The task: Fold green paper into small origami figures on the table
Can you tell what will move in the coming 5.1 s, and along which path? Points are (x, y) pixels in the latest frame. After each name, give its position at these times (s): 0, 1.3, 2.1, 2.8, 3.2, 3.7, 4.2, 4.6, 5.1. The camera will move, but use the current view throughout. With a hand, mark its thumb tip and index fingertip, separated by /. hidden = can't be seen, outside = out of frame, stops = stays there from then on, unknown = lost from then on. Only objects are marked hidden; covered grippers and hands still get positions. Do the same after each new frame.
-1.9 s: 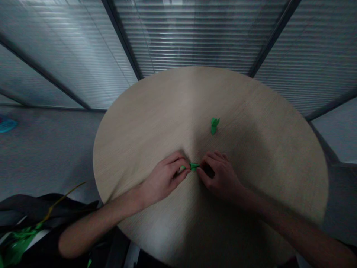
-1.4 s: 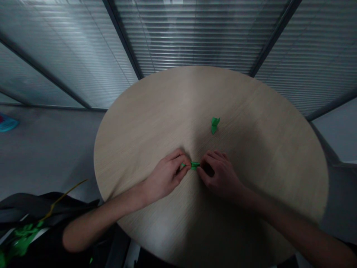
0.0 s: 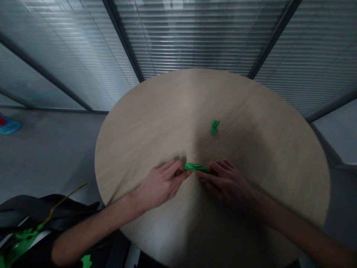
green folded origami paper: (195, 167) (195, 171) (195, 172) (197, 173) (197, 162) (200, 154) (201, 157) stops
left hand: (183, 178)/(193, 171) (192, 176)/(196, 169) (189, 179)/(194, 171) (189, 176)/(195, 171) (192, 168)/(193, 152) (205, 160)/(202, 152) (204, 162)/(200, 150) (206, 161)/(199, 156) (203, 159)/(198, 145)
right hand: (204, 181)/(197, 176) (206, 181)/(195, 171) (204, 182)/(197, 170) (203, 185)/(198, 170) (204, 169)/(199, 161) (206, 158)/(203, 155) (204, 164)/(205, 163) (204, 158)/(203, 162) (204, 159)/(205, 160)

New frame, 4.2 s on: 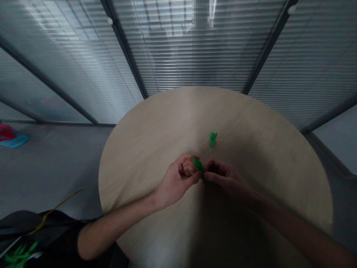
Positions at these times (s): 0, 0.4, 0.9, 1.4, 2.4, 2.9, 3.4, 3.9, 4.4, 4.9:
left hand: (204, 173)/(199, 161) (205, 172)/(198, 167) (202, 170)/(197, 157) (202, 172)/(198, 171) (204, 171)/(199, 169) (204, 172)/(199, 172) (204, 172)/(202, 170) (202, 171)/(198, 169) stops
right hand: (203, 175)/(204, 174) (203, 169)/(203, 174) (203, 170)/(204, 171) (204, 169)/(203, 170) (204, 169)/(202, 168) (204, 170)/(205, 170) (205, 168)/(206, 168) (204, 171)/(207, 171) stops

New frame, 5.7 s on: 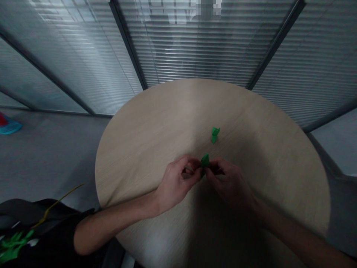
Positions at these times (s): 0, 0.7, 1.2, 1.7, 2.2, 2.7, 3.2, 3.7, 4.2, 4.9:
green folded origami paper: (204, 165) (202, 167) (202, 167) (203, 167) (201, 163) (200, 162) (202, 167) (203, 165) (201, 163) (199, 159)
right hand: (205, 170)/(204, 170) (206, 172)/(204, 173) (205, 171)/(202, 171) (206, 171)/(204, 174) (206, 172)/(201, 169) (206, 174)/(199, 164) (204, 170)/(203, 169) (208, 170)/(208, 173) (207, 171)/(204, 171) (209, 174)/(200, 165)

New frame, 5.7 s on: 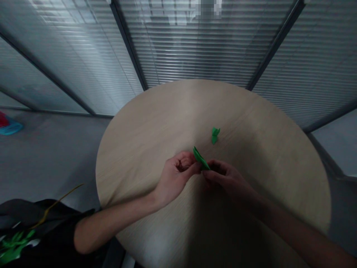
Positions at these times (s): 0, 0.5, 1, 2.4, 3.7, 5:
green folded origami paper: (201, 160) (202, 160) (198, 157) (199, 157) (206, 169) (205, 169)
left hand: (204, 164)/(198, 166) (204, 163)/(197, 164) (198, 157)/(192, 158) (199, 158)/(191, 155) (202, 177)/(200, 177) (201, 170)/(201, 172)
right hand: (201, 171)/(201, 172) (201, 171)/(201, 173) (199, 173)/(197, 173) (201, 168)/(203, 175) (207, 174)/(205, 162) (206, 179)/(207, 158)

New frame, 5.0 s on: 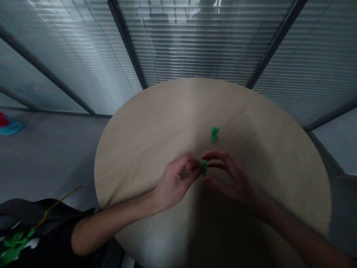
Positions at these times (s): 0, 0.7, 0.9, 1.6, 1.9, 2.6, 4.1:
right hand: (205, 178)/(206, 157) (207, 167)/(206, 169) (208, 166)/(208, 166) (207, 171)/(206, 172) (209, 172)/(207, 173) (209, 171)/(204, 170) (209, 174)/(209, 174)

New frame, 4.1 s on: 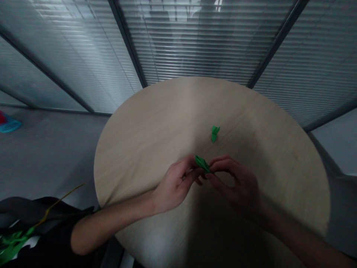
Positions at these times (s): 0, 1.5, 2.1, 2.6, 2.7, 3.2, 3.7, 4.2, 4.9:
green folded origami paper: (203, 165) (206, 171) (206, 171) (205, 168) (205, 166) (205, 164) (205, 167) stops
left hand: (202, 170)/(204, 173) (208, 171)/(209, 178) (209, 173)/(209, 178) (206, 167)/(202, 176) (206, 167)/(201, 174) (206, 166)/(201, 168) (201, 165)/(203, 153) (204, 169)/(202, 169) (200, 181)/(212, 178)
right hand: (210, 174)/(210, 174) (206, 170)/(204, 179) (207, 168)/(208, 179) (205, 170)/(206, 175) (206, 170)/(208, 175) (204, 169)/(203, 172) (203, 171)/(205, 176) (203, 171)/(205, 175) (204, 174)/(205, 174)

